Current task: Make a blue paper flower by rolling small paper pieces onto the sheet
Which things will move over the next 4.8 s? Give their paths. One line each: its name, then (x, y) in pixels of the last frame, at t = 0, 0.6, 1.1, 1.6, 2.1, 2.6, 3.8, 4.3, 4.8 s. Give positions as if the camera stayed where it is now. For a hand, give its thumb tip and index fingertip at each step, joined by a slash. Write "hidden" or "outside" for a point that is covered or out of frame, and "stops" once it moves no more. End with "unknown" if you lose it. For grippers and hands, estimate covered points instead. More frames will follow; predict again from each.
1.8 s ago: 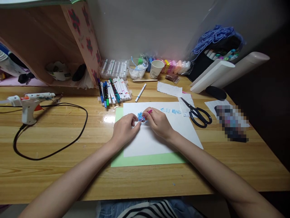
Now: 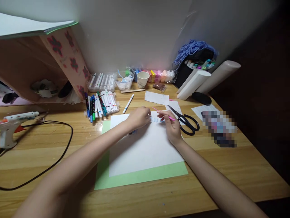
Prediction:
thin pink stick tool: (167, 116) (166, 118) (152, 128) (149, 133) (147, 137) (142, 138) (127, 130) (125, 128) (130, 128)
small blue paper piece: (150, 116) (145, 120) (131, 136) (130, 137) (132, 135) (132, 138) hidden hidden hidden
left hand: (149, 119)/(151, 117) (146, 120)/(144, 120) (131, 137)/(132, 136) (130, 139)/(130, 139) (130, 137)/(128, 135) (131, 136)/(127, 132) (129, 139)/(124, 131) (129, 136)/(124, 134) (129, 135)/(124, 133)
right hand: (166, 115)/(159, 113) (166, 118)/(159, 117) (153, 129)/(146, 129) (150, 134)/(143, 135) (147, 138)/(140, 140) (142, 140)/(135, 141) (121, 134)/(127, 136) (118, 129)/(130, 133) (126, 133)/(123, 133)

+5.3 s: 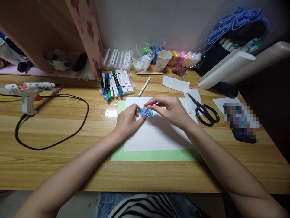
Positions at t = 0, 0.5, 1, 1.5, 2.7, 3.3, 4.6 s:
thin pink stick tool: (149, 107) (150, 105) (170, 105) (192, 99) (173, 111) (166, 116) (162, 119)
small blue paper piece: (173, 106) (173, 106) (173, 106) (173, 106) (145, 119) (147, 118) (148, 118)
left hand: (145, 117)/(141, 113) (145, 116)/(141, 114) (138, 106)/(140, 111) (147, 94)/(146, 100) (145, 121)/(143, 116) (145, 118)/(143, 112) (145, 117)/(144, 111)
right hand: (148, 106)/(146, 108) (145, 105)/(149, 107) (175, 94)/(172, 100) (209, 92)/(201, 97) (182, 102)/(177, 108) (173, 110)/(169, 115) (165, 121)/(161, 120)

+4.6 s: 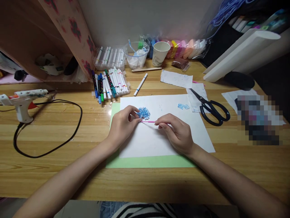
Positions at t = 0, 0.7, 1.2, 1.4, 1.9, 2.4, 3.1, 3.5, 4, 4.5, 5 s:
thin pink stick tool: (156, 122) (153, 123) (146, 121) (142, 116) (139, 111) (142, 111) (146, 114) (146, 113) (146, 111) (150, 113) (149, 112)
left hand: (140, 119)/(139, 114) (135, 111)/(132, 107) (134, 111)/(132, 109) (133, 111)/(132, 109) (132, 111)/(132, 112) (137, 115)/(135, 113) (138, 117)/(136, 112) (138, 117)/(135, 112) (136, 114)/(136, 111) (136, 117)/(136, 111) (136, 117)/(136, 112)
right hand: (161, 125)/(155, 124) (159, 128)/(154, 127) (142, 123)/(142, 124) (136, 119)/(139, 119) (131, 113)/(144, 116) (133, 114)/(141, 116) (139, 115)/(141, 118) (140, 113)/(143, 117) (139, 109)/(147, 114) (144, 109)/(150, 115) (144, 108)/(149, 114)

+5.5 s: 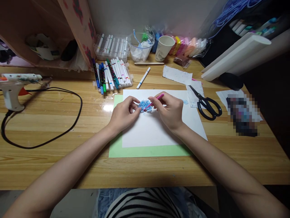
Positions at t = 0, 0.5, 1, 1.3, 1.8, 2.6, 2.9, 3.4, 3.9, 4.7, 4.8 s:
thin pink stick tool: (154, 102) (155, 101) (185, 97) (202, 94) (207, 86) (189, 95) (174, 104) (168, 109) (183, 105) (183, 100) (183, 100)
small blue paper piece: hidden hidden hidden (177, 103) (177, 103) (139, 119) (143, 119) (145, 115) (145, 114) (157, 112) (158, 112)
left hand: (140, 109)/(139, 104) (139, 105)/(139, 104) (144, 113)/(147, 105) (140, 113)/(150, 99) (183, 97)/(176, 97) (142, 117)/(143, 115) (146, 118)/(145, 113) (146, 113)/(146, 107) (147, 113)/(147, 107) (164, 110)/(165, 108) (164, 110)/(165, 108)
right hand: (149, 98)/(152, 104) (152, 95)/(154, 103) (192, 91)/(186, 95) (210, 91)/(202, 94) (217, 83)/(209, 86) (199, 90)/(189, 95) (180, 101)/(172, 104) (173, 106)/(167, 108) (179, 107)/(172, 105) (169, 109)/(172, 110) (169, 109)/(173, 110)

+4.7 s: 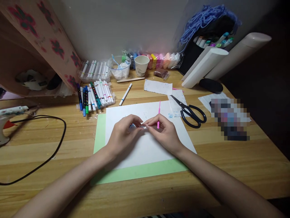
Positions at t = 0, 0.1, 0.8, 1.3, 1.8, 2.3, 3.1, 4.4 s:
thin pink stick tool: (159, 116) (159, 116) (161, 115) (169, 111) (185, 99) (139, 119) (138, 112) (138, 129)
small blue paper piece: (144, 127) (144, 126) (145, 127) (145, 127) (129, 123) (131, 135) (131, 128) (129, 127)
small blue paper piece: (145, 127) (145, 126) (148, 127) (152, 120) (159, 113) stops
left hand: (142, 128)/(142, 125) (142, 127)/(142, 125) (144, 128)/(146, 128) (143, 127)/(146, 127) (130, 126)/(129, 122) (127, 135)/(128, 132) (123, 130)/(123, 125) (120, 128)/(122, 126)
right hand: (147, 126)/(150, 126) (147, 126)/(151, 127) (149, 125)/(158, 128) (156, 117)/(164, 119) (167, 108)/(172, 110) (132, 133)/(136, 135) (130, 125)/(131, 127) (139, 125)/(137, 136)

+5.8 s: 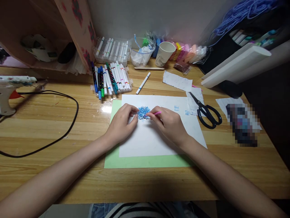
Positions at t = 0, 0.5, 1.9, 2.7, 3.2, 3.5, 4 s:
thin pink stick tool: (154, 114) (194, 101) (158, 113) (179, 128) (164, 127) (164, 127) (160, 130)
small blue paper piece: (176, 108) hidden (145, 122) (147, 123) (146, 123) (145, 123) (144, 121)
left hand: (137, 115)/(139, 113) (136, 116)/(138, 113) (145, 123)/(143, 123) (145, 126)/(146, 125) (145, 122)/(144, 122) (146, 122)/(144, 123) (140, 116)/(140, 116)
right hand: (148, 115)/(151, 118) (189, 99)/(178, 99) (150, 124)/(151, 124) (180, 127)/(171, 131) (165, 126)/(160, 133) (164, 126)/(160, 133) (159, 132)/(155, 135)

